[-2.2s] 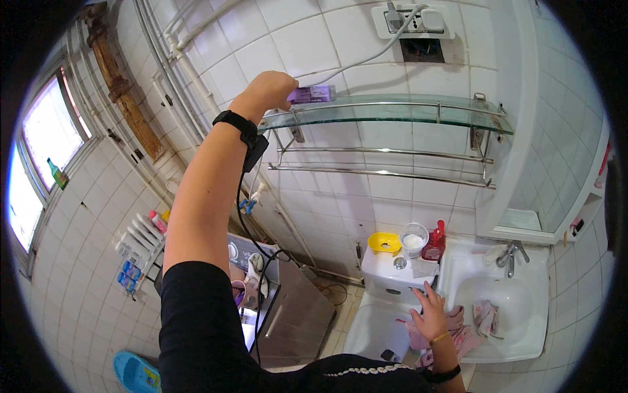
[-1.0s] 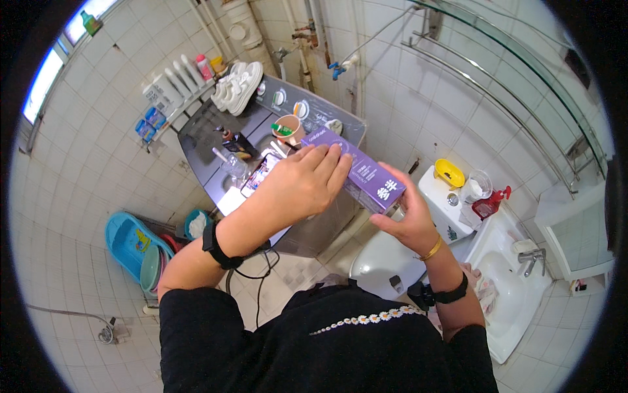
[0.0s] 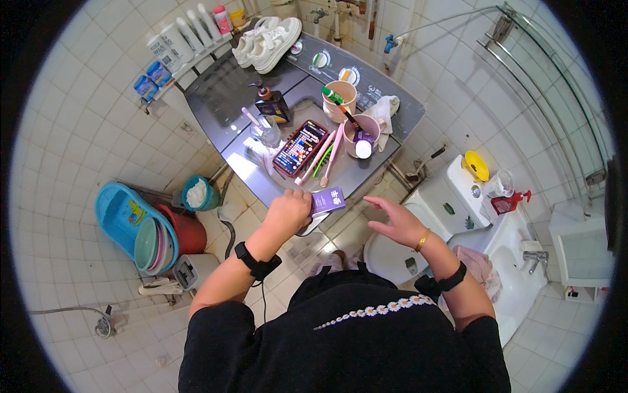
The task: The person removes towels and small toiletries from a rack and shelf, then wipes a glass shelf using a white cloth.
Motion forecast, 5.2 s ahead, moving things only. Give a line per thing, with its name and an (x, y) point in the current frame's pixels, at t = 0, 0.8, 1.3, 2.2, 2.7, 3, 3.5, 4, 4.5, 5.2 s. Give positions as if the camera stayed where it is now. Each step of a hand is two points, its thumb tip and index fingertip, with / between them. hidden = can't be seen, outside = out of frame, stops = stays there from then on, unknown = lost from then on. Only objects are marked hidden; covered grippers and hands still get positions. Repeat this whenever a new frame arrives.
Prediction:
purple carton box: (319, 203) (323, 191) (319, 195) (319, 195) (319, 195) hidden hidden hidden hidden hidden
white cloth: (384, 113) (384, 113) (383, 114) (505, 203) (571, 203) hidden hidden hidden hidden hidden
left hand: (304, 229)/(302, 210) (330, 211)/(328, 190) (322, 227)/(320, 210) (488, 247)/(503, 218) (586, 230)/(596, 220) unknown
right hand: (366, 235)/(364, 207) (403, 152)/(401, 135) (398, 119)/(394, 112) (532, 231)/(545, 205) (574, 264)/(585, 248) (577, 276)/(585, 265) (571, 283)/(577, 276) (588, 260)/(597, 252) (586, 231)/(596, 225) (585, 234)/(597, 228)

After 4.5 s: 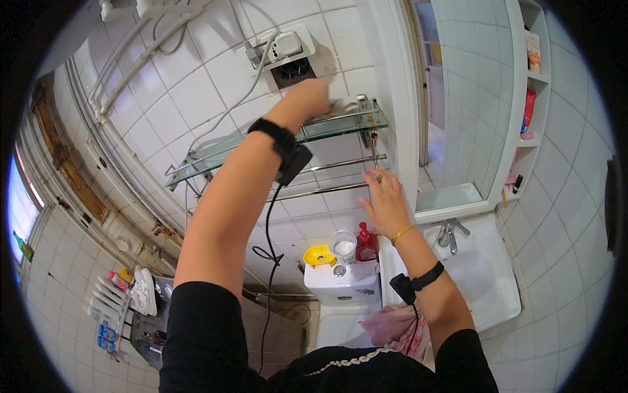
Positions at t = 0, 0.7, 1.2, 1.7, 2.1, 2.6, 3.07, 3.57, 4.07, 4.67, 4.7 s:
white cloth: (339, 106) (336, 108) (287, 125) (274, 131) (355, 117) (356, 119) (301, 118) (267, 125) (267, 128) (317, 123) (293, 127)
left hand: (328, 114)/(321, 109) (331, 114)/(334, 117) (280, 131)/(303, 131) (271, 134)/(294, 137) (313, 122)/(337, 127) (322, 123)/(338, 127) (294, 125)/(315, 126) (252, 142)/(265, 137) (246, 140)/(269, 135) (286, 132)/(306, 131) (275, 135)/(294, 134)

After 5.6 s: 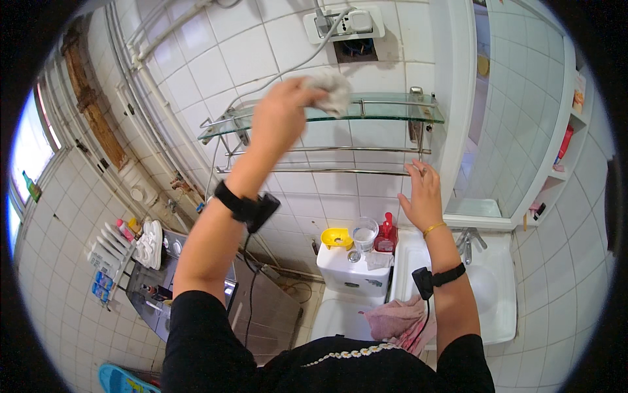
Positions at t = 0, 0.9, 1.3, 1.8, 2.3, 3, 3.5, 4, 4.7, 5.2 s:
white cloth: (329, 91) (305, 114) (255, 127) (302, 148) (343, 136) (334, 123) (342, 134) (372, 144) (390, 122) (394, 137)
left hand: (301, 112)/(318, 104) (290, 140)/(298, 128) (244, 140)/(250, 126) (290, 139)/(299, 122) (326, 138)/(333, 120) (323, 150)/(331, 121) (327, 137)/(331, 120) (355, 146)/(366, 129) (381, 138)/(387, 123) (383, 142)/(390, 126)

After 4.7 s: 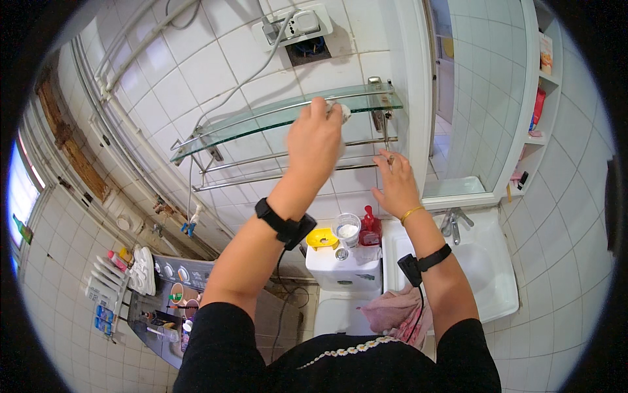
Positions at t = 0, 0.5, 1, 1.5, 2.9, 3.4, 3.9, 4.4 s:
white cloth: (339, 115) (346, 128) (419, 134) (419, 130) (264, 144) (208, 139) (185, 150) (210, 157)
left hand: (332, 132)/(336, 116) (336, 135)/(340, 118) (405, 122)/(415, 112) (405, 141)/(418, 127) (253, 148)/(260, 131) (208, 158)/(211, 148) (192, 163)/(192, 156) (204, 164)/(203, 149)
right hand: (373, 197)/(376, 168) (375, 197)/(376, 169) (381, 198)/(386, 168) (389, 194)/(393, 169) (356, 200)/(353, 172) (344, 201)/(339, 174) (342, 202)/(337, 175) (340, 201)/(333, 175)

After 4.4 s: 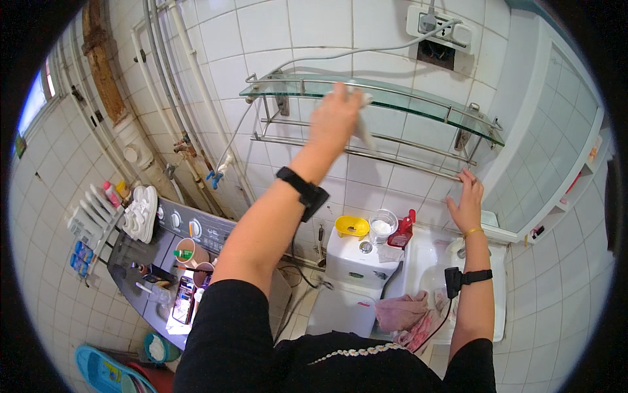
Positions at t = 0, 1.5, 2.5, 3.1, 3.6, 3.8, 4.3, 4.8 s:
white cloth: (361, 113) (382, 108) (519, 157) (521, 164) (531, 168) (534, 163) (520, 136) (496, 124)
left hand: (346, 118)/(356, 101) (363, 114)/(377, 96) (505, 161)/(517, 148) (510, 165)/(524, 156) (517, 173)/(532, 164) (523, 155)/(538, 153) (517, 139)/(511, 132) (493, 127)/(484, 125)
right hand: (450, 207)/(458, 184) (455, 207)/(467, 184) (474, 208)/(484, 189) (479, 210)/(490, 190) (482, 213)/(491, 193) (485, 212)/(495, 192) (485, 213)/(496, 193) (480, 210)/(491, 190)

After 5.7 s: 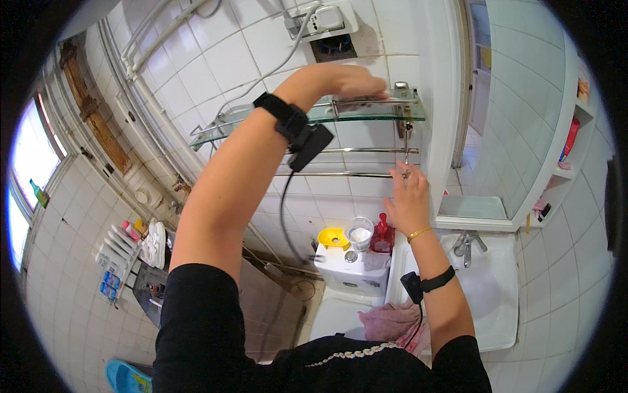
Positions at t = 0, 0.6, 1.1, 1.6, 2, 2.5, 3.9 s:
white cloth: (361, 100) (382, 104) (265, 111) (268, 103) (314, 96) (286, 106) (284, 82)
left hand: (376, 98)/(358, 107) (376, 88)/(376, 109) (271, 101)/(273, 119) (276, 106)/(269, 117) (310, 101)/(302, 103) (286, 108)/(286, 112) (262, 99)/(286, 91)
right hand: (387, 208)/(390, 179) (386, 206)/(387, 178) (378, 208)/(380, 178) (373, 208)/(373, 178) (366, 207)/(367, 179) (359, 210)/(359, 181) (326, 209)/(320, 170)

